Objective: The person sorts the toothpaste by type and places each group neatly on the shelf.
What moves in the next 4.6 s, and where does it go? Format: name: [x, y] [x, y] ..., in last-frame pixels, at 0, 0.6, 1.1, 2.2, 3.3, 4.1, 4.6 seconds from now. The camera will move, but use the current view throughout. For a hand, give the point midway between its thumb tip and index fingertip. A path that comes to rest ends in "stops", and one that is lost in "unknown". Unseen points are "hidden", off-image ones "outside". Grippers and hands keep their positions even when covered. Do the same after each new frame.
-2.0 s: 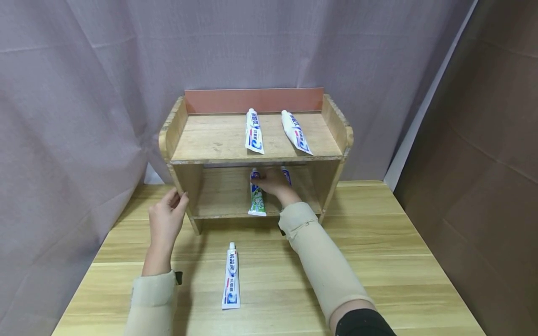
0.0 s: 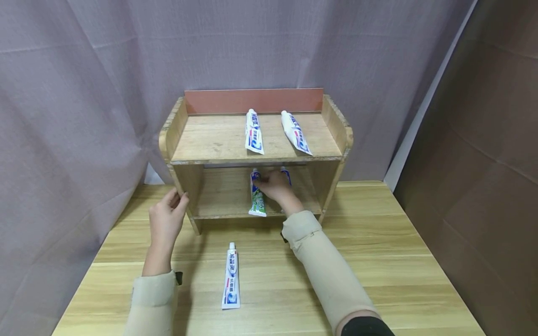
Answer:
right hand: [266, 181] [264, 183] [264, 183] [266, 188] [268, 201] [265, 210] [261, 216]

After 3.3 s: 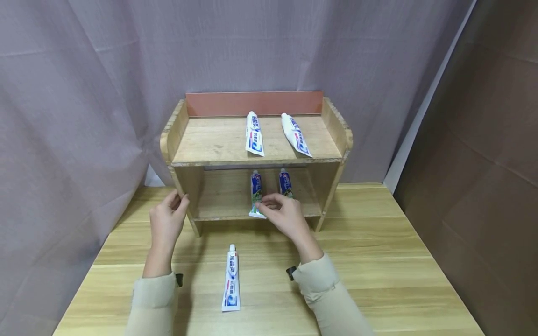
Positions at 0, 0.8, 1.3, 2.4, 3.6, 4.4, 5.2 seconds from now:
right hand: [268, 202] [265, 212] [261, 218] [244, 252] [241, 273] stops

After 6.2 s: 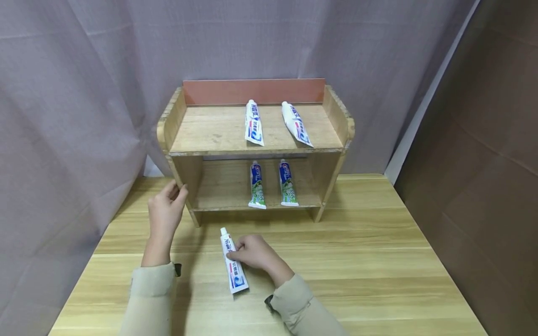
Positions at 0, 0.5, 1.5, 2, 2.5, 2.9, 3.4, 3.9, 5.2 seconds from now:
white toothpaste tube with blue lettering: [233, 261] [232, 251] [231, 236] [229, 229] [228, 220] [226, 212] [222, 203] [219, 189] [209, 125]
right hand: [241, 256] [240, 246] [239, 230] [237, 223] [236, 214] [234, 208] [232, 198] [228, 185] [221, 121]

